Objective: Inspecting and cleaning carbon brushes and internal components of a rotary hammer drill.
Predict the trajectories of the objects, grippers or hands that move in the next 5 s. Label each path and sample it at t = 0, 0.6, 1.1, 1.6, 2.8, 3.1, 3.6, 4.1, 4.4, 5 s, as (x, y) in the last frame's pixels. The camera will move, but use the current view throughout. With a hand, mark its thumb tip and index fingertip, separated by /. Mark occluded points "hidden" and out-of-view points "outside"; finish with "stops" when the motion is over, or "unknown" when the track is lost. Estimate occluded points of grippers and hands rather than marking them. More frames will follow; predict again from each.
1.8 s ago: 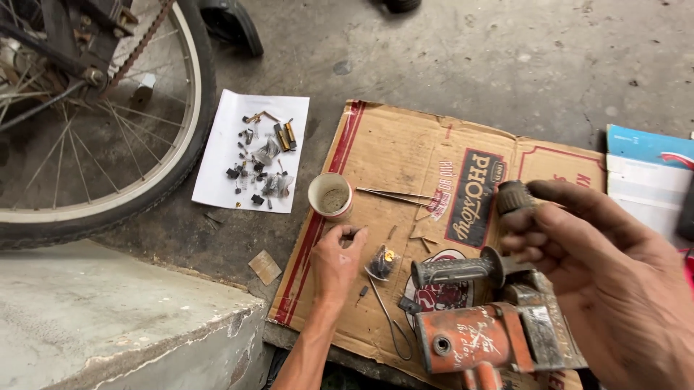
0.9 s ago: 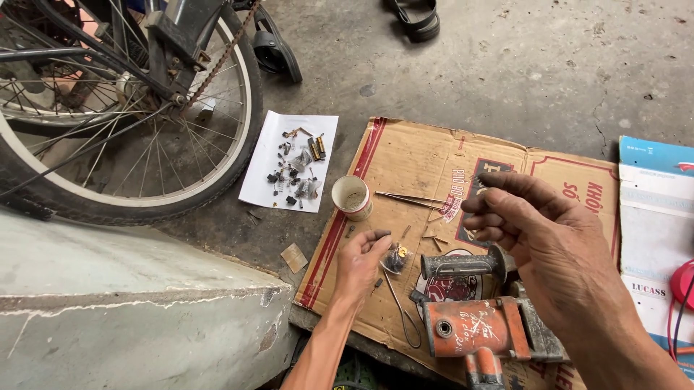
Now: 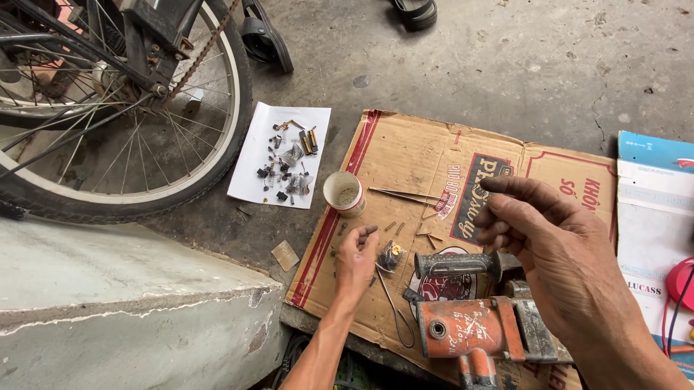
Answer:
red-handled needle-nose pliers: hidden (636, 318) (636, 318) (636, 318) (636, 318) (636, 318) (636, 318) (636, 318) (643, 286) outside
small coil spring: (480, 192) (449, 194) (402, 237) (419, 205) hidden hidden hidden (422, 201) stops
steel brush coil spring: hidden (369, 248) (369, 250) (301, 278) outside outside (464, 347) (435, 319) (450, 313) outside
left hand: (375, 237)/(374, 229) (366, 259)/(363, 230) (366, 261)/(363, 229) (303, 289)/(312, 264) unknown
right hand: (503, 201)/(488, 189) (469, 209)/(453, 197) (411, 246)/(404, 242) (419, 208)/(418, 204) outside outside outside outside (613, 287)/(637, 291) outside

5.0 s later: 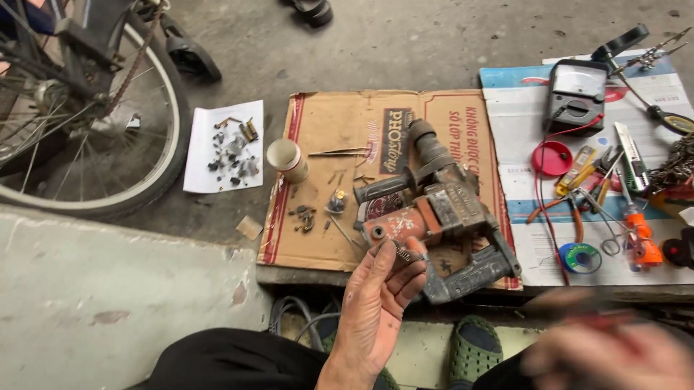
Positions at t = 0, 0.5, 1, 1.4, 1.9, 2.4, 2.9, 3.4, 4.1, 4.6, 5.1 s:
red-handled needle-nose pliers: (591, 323) (443, 349) (419, 352) (421, 351) (422, 353) (426, 352) (430, 353) (447, 332) (461, 324) (454, 344) (457, 343)
steel brush coil spring: (402, 251) (366, 280) (375, 282) (379, 286) (382, 285) (383, 285) (379, 283) (396, 286) (409, 282) (411, 282) (406, 279)
left hand: (385, 250)/(401, 244) (351, 278)/(370, 270) (363, 289)/(368, 266) (368, 294)/(377, 267) (367, 296)/(375, 264) (368, 297)/(379, 266) (367, 299)/(388, 283) (387, 284)/(394, 282) (398, 279)/(408, 272) (398, 285)/(412, 270) (397, 286)/(412, 269)
right hand: (572, 350)/(557, 347) (443, 377)/(425, 352) (421, 376)/(402, 364) (424, 373)/(405, 362) (428, 373)/(405, 363) (432, 374)/(408, 371) (435, 372)/outside (458, 352)/(470, 340) (481, 344)/(491, 329) (452, 361)/(450, 386) (453, 358)/(456, 386)

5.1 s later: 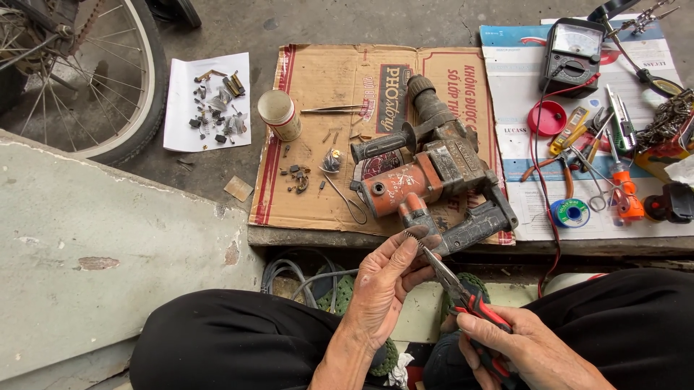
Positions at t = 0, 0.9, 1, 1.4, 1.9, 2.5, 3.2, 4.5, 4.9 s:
red-handled needle-nose pliers: (468, 303) (473, 307) (473, 307) (475, 309) (471, 298) (474, 280) (529, 319) (512, 307) (503, 307)
steel brush coil spring: (416, 241) (417, 240) (417, 240) (419, 244) (419, 249) (419, 246) (459, 292) (447, 257) (443, 252)
left hand: (411, 246)/(424, 230) (410, 246)/(426, 230) (409, 246)/(426, 230) (414, 249)/(430, 234) (410, 248)/(417, 242) (416, 240)/(419, 241) (453, 300)/(443, 307) (455, 286)/(467, 257) (436, 263)/(434, 252)
right hand: (462, 319)/(464, 346) (470, 324)/(453, 333) (469, 325)/(451, 331) (476, 326)/(454, 336) (467, 321)/(462, 327) (487, 306)/(488, 281) (543, 358)/(540, 365) (512, 338)/(496, 323) (511, 337)/(486, 326)

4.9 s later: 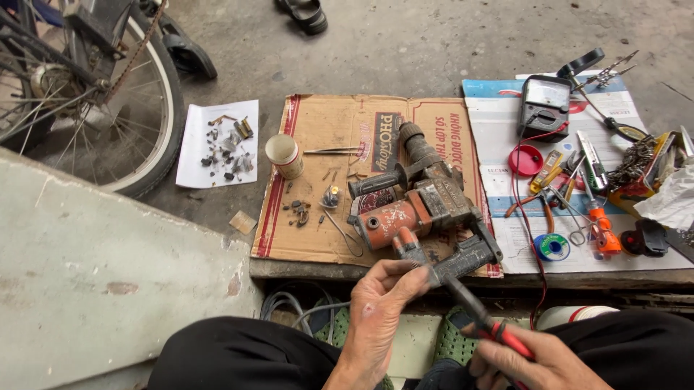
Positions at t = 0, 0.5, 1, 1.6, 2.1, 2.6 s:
red-handled needle-nose pliers: (486, 323) (504, 200) (497, 202) stops
steel brush coil spring: (425, 268) (366, 232) (377, 225) (364, 208) (363, 212) (365, 216)
left hand: (419, 277)/(417, 268) (367, 237)/(366, 233) (378, 241)/(374, 225) (363, 244)/(342, 230) (364, 246)/(343, 232) (367, 246)/(347, 226)
right hand: (490, 349)/(469, 339) (497, 199)/(510, 213) (383, 236)/(380, 220) (371, 214)/(370, 204) (368, 219)/(365, 208) (371, 225)/(370, 213)

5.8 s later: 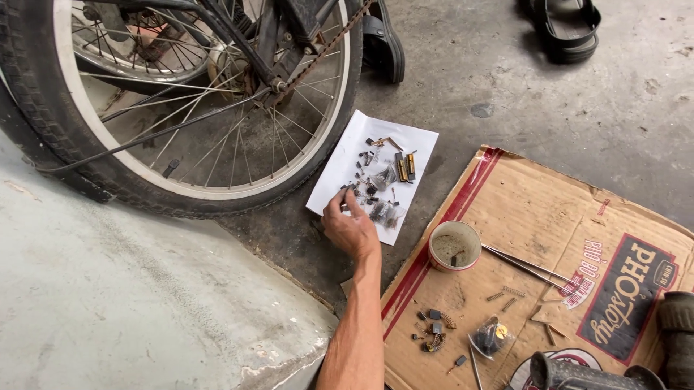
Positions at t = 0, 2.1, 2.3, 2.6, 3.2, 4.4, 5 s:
small dark carbon brush: (349, 190) (432, 326) (484, 349) (522, 353) (530, 377) (521, 385) (517, 383)
left hand: (353, 192)/(351, 194) (456, 323)/(451, 304) (492, 364)/(491, 345) (522, 369)/(517, 329) outside/(538, 353) outside/(528, 379) outside/(524, 375)

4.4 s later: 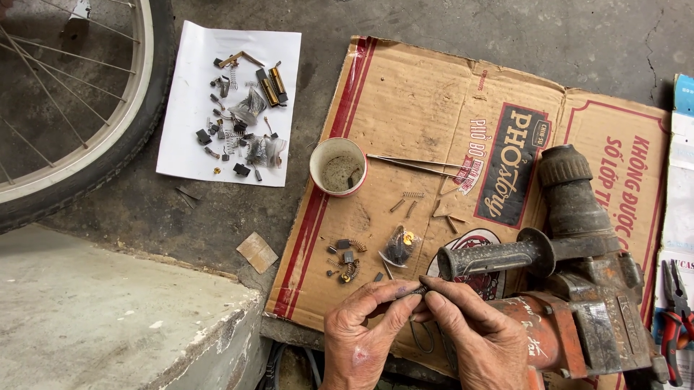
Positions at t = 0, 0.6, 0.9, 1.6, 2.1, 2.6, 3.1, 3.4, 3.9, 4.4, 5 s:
small dark carbon brush: (412, 292) (408, 292) (409, 295) (409, 298) (410, 295) (413, 292) (413, 293) (425, 296) (426, 296) (425, 290) (427, 290)
left hand: (414, 306)/(414, 288) (411, 305)/(409, 286) (413, 309)/(409, 291) (413, 314)/(414, 295) (414, 309)/(409, 294) (414, 307)/(409, 295) (409, 310)/(409, 291) (413, 314)/(415, 296) (415, 315)/(414, 305) (414, 314)/(410, 302) (411, 313)/(405, 301)
right hand: (435, 306)/(432, 285) (440, 305)/(429, 277) (447, 301)/(433, 286) (437, 313)/(431, 294) (428, 317)/(432, 297) (428, 317)/(430, 299) (435, 315)/(432, 299) (439, 314)/(438, 288) stops

